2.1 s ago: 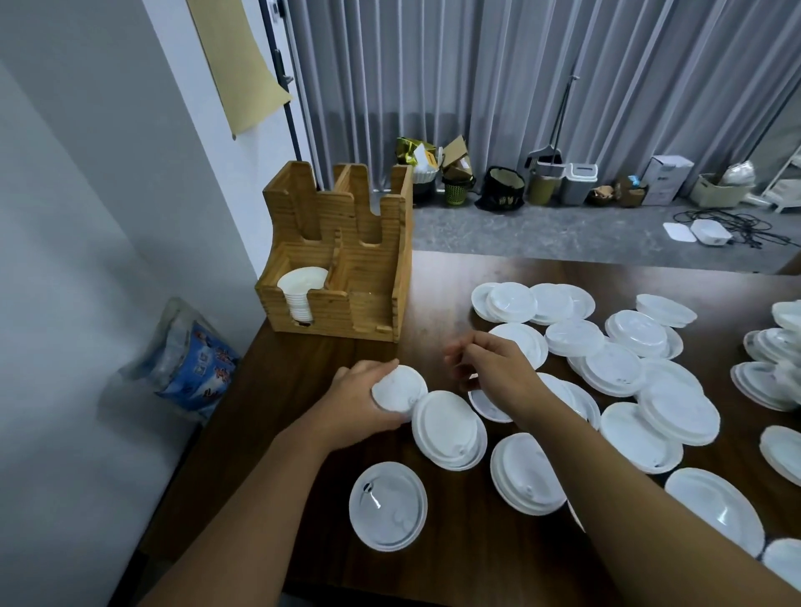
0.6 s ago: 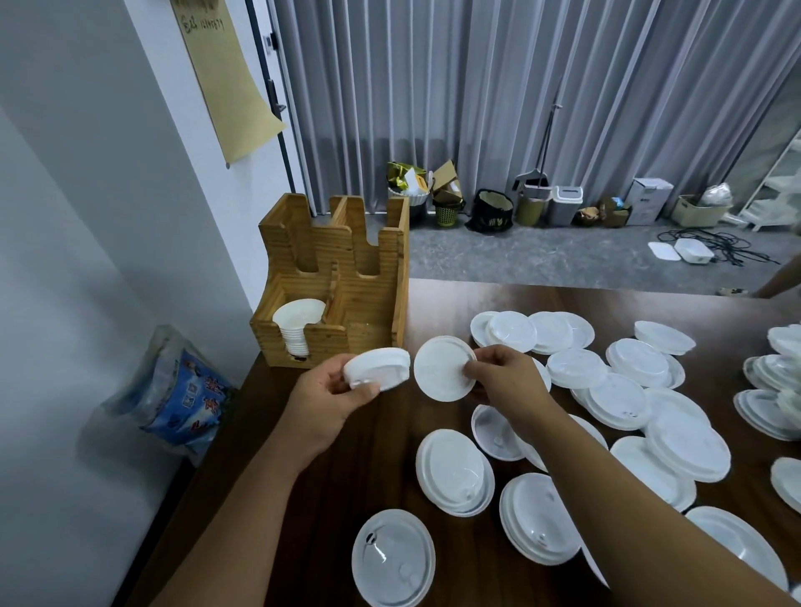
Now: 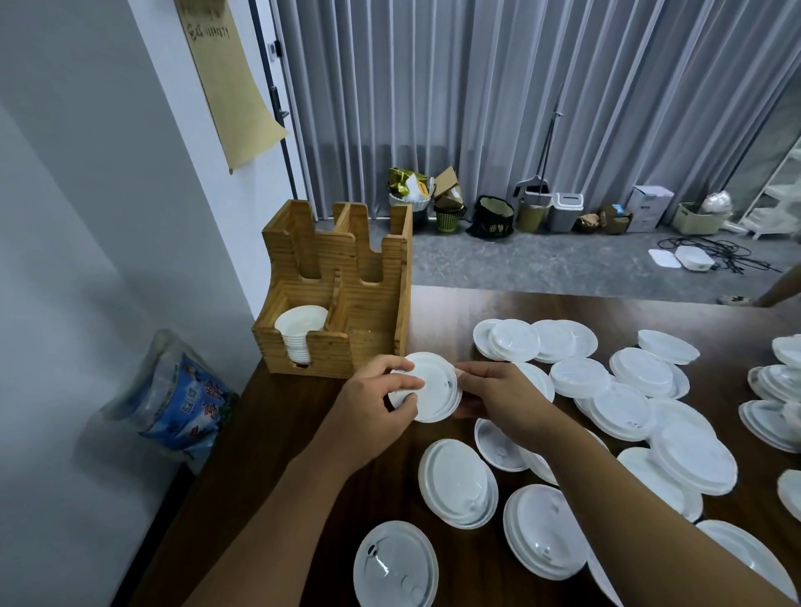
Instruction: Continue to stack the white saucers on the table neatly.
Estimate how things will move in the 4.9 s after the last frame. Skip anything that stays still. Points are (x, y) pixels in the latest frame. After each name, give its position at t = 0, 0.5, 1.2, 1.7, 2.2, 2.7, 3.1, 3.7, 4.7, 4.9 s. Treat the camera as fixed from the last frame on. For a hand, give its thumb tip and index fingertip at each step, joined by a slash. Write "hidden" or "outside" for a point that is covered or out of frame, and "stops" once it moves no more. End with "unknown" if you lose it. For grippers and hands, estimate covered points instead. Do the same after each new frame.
white plastic saucer: (436, 386) (440, 381) (444, 384) (468, 375) (478, 379) (463, 388) hidden hidden hidden hidden
white plastic saucer: (422, 387) (432, 382) (444, 384) (468, 375) (478, 379) (463, 388) hidden hidden hidden hidden
white plastic saucer: (456, 479) (456, 479) (456, 479) (456, 479) (419, 413) (417, 392) (443, 384) (450, 378) (471, 374) (475, 379)
white plastic saucer: (459, 489) (459, 489) (459, 489) (459, 489) (459, 489) (459, 489) (459, 489) (459, 489) (423, 447) (422, 436)
left hand: (413, 394)/(421, 381) (432, 393)/(435, 369) (425, 372)/(423, 346) (467, 440)/(444, 417) (418, 419)/(409, 401) (420, 388)/(429, 354) (441, 380)/(442, 337) (452, 377)/(443, 337) (421, 451)/(394, 416) (414, 426)/(401, 411)
right hand: (454, 372)/(440, 369) (456, 377)/(444, 367) (465, 373)/(461, 373) (493, 373)/(494, 369) (501, 377)/(501, 373) (477, 381)/(476, 377) (480, 368)/(465, 368) (483, 362)/(466, 368) (498, 373)/(492, 366) (500, 378)/(495, 369)

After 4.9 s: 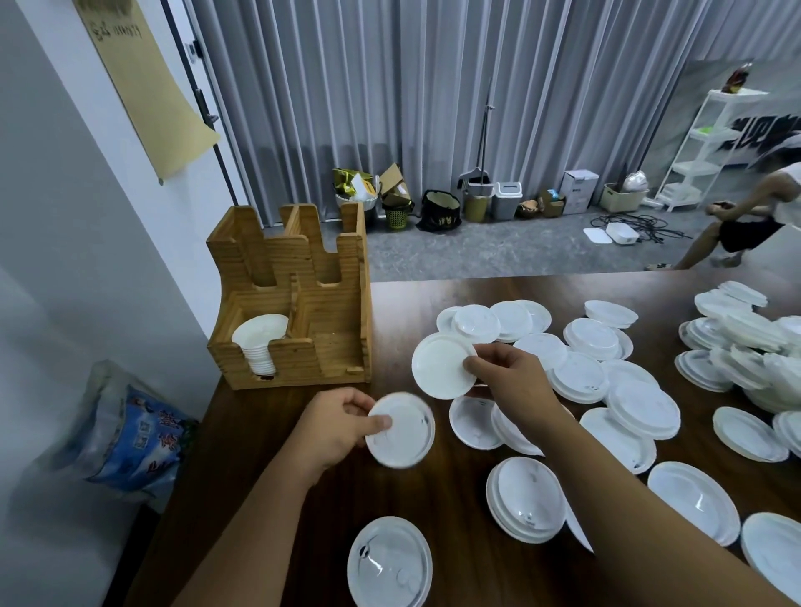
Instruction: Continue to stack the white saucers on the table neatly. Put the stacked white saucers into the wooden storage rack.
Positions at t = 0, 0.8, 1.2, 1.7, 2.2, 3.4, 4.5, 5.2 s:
white plastic saucer: (400, 429) (415, 377) (422, 391) (427, 373) (433, 360) hidden hidden hidden
white plastic saucer: (389, 563) (389, 563) (389, 563) (400, 490) (389, 473) (388, 349) (246, 297) (257, 317)
left hand: (390, 420)/(376, 408) (399, 360)/(383, 353) (411, 382)/(392, 368) (391, 467)/(384, 455) (397, 454)/(390, 433) (379, 339)/(364, 320) (207, 304)/(213, 299) (263, 336)/(267, 312)
right hand: (468, 361)/(462, 354) (447, 365)/(428, 363) (443, 376)/(438, 369) (449, 366)/(446, 361) (454, 355)/(454, 348) (413, 321)/(403, 324) (272, 292)/(276, 296) (292, 294)/(292, 306)

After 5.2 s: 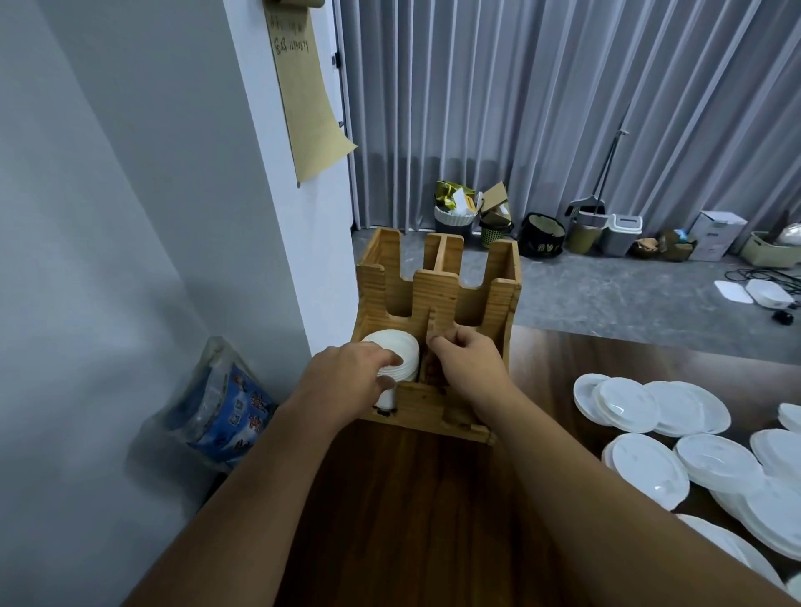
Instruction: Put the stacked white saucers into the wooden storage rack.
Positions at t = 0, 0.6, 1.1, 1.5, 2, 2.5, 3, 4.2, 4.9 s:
white plastic saucer: (647, 469) (647, 469) (647, 469) (647, 469) (647, 469) (647, 469) hidden (687, 499) (762, 486)
white plastic saucer: hidden hidden hidden hidden hidden hidden hidden (724, 579) (728, 555)
left hand: (391, 372)/(398, 346) (377, 376)/(394, 349) (386, 370)/(396, 351) (383, 370)/(393, 352) (390, 378)/(395, 362) (368, 387)/(393, 355) (444, 371)/(463, 363) (678, 462)/(658, 442) (746, 574)/(708, 535)
right hand: (430, 334)/(427, 347) (439, 334)/(435, 353) (473, 344)/(468, 365) (477, 354)/(471, 375) (472, 355)/(466, 376) (474, 352)/(469, 373) (552, 362)/(545, 380) (729, 468)/(700, 471) outside/(800, 468)

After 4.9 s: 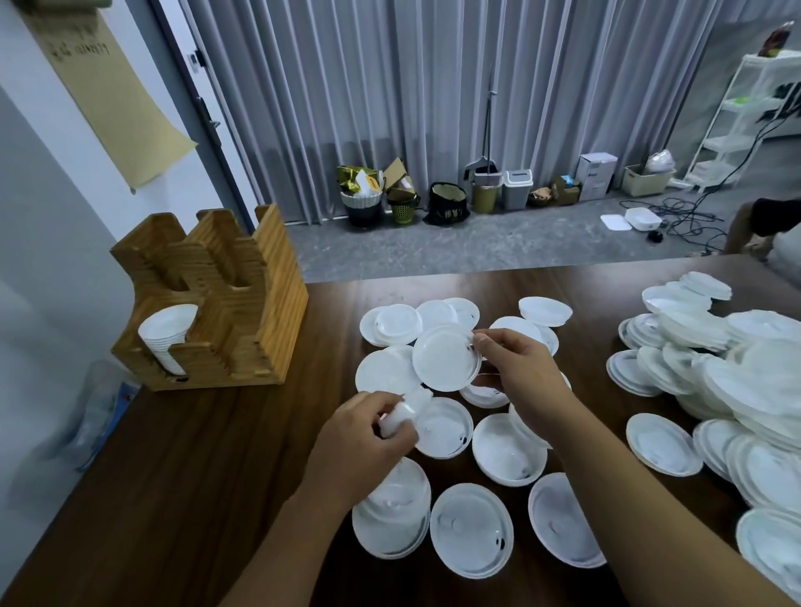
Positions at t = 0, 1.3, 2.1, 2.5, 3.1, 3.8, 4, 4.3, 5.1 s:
white plastic saucer: (447, 357) (459, 383) (475, 371) (472, 362) hidden hidden hidden hidden hidden
white plastic saucer: (405, 412) (452, 385) (474, 373) (472, 364) hidden hidden hidden hidden hidden
white plastic saucer: (442, 428) (442, 428) (433, 433) (433, 384) (456, 380) (472, 362) (473, 365) (465, 365) (462, 370)
white plastic saucer: (382, 374) (382, 374) (382, 374) (382, 374) (382, 374) (394, 361) (390, 357) (384, 358) (429, 336)
left hand: (411, 421)/(405, 403) (455, 369)/(449, 340) (417, 415)/(410, 405) (418, 359)/(409, 359) (438, 356)/(417, 348) (416, 392)/(395, 340) (419, 395)/(394, 332) (382, 361)/(385, 332) (421, 344)/(406, 322)
right hand: (478, 335)/(467, 336) (480, 355)/(466, 357) (498, 362)/(497, 353) (487, 355)/(485, 353) (487, 346)/(480, 361) (495, 345)/(497, 347) (496, 348)/(499, 349) (487, 346)/(490, 348) (477, 344)/(476, 332)

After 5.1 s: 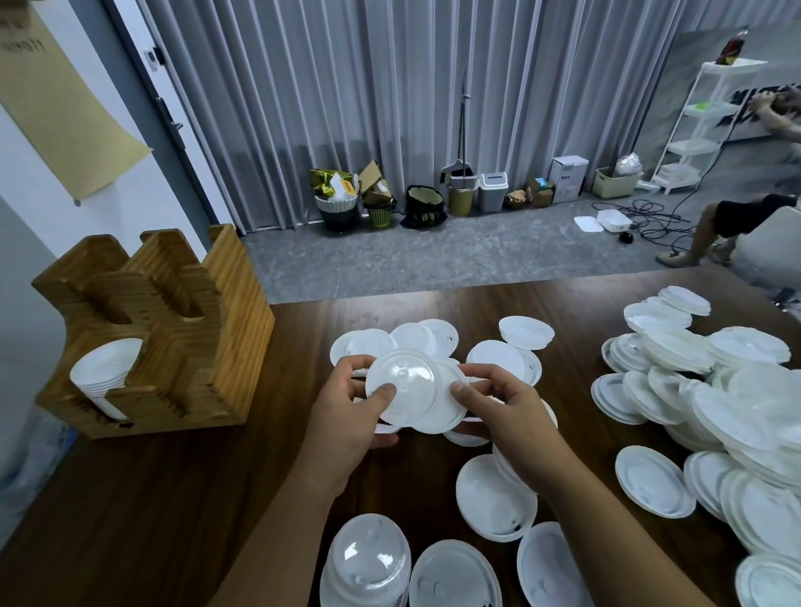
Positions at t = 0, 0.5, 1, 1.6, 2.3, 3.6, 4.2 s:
white plastic saucer: (402, 387) (419, 386) (426, 393) (441, 379) (439, 380) hidden hidden
white plastic saucer: (383, 405) (383, 405) (383, 405) (383, 405) (401, 381) (353, 394) (170, 398)
left hand: (395, 383)/(378, 359) (408, 381)/(397, 400) (435, 394)/(408, 353) (353, 361)/(357, 362) (386, 374)/(369, 361) (322, 389)/(315, 368) (114, 405)/(111, 394)
right hand: (456, 381)/(455, 367) (460, 369)/(442, 367) (467, 366)/(449, 376) (469, 382)/(468, 372) (463, 366)/(452, 361) (387, 384)/(381, 372) (209, 396)/(203, 387)

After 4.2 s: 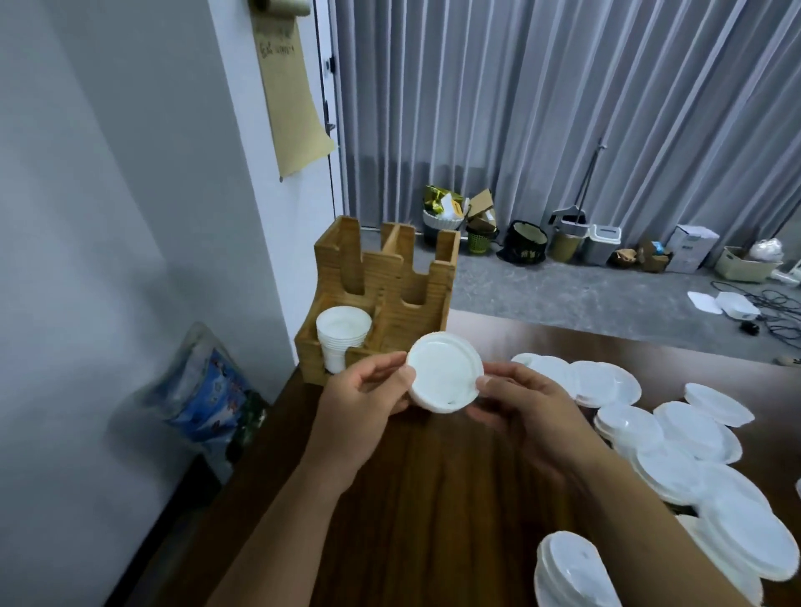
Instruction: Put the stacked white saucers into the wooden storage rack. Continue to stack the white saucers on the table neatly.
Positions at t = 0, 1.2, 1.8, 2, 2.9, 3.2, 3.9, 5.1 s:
white plastic saucer: (444, 372) (346, 308) stops
white plastic saucer: (552, 372) (552, 372) (552, 372) (552, 372) (552, 372) (559, 378) (589, 370) (641, 382)
white plastic saucer: (522, 360) (522, 360) (522, 360) (522, 360) (522, 360) hidden hidden (579, 371)
left hand: (407, 365)/(404, 355) (316, 305)/(315, 306) (312, 297)/(309, 295) (340, 314)/(340, 313) (545, 383)/(541, 376) (562, 407)/(557, 359) (590, 375)/(586, 370) (587, 365)/(592, 359)
right hand: (478, 380)/(470, 370) (368, 310)/(369, 315) (372, 308)/(376, 310) (402, 318)/(403, 326) (632, 392)/(627, 403) (633, 393)/(630, 402) (626, 395)/(618, 387) (669, 388)/(665, 381)

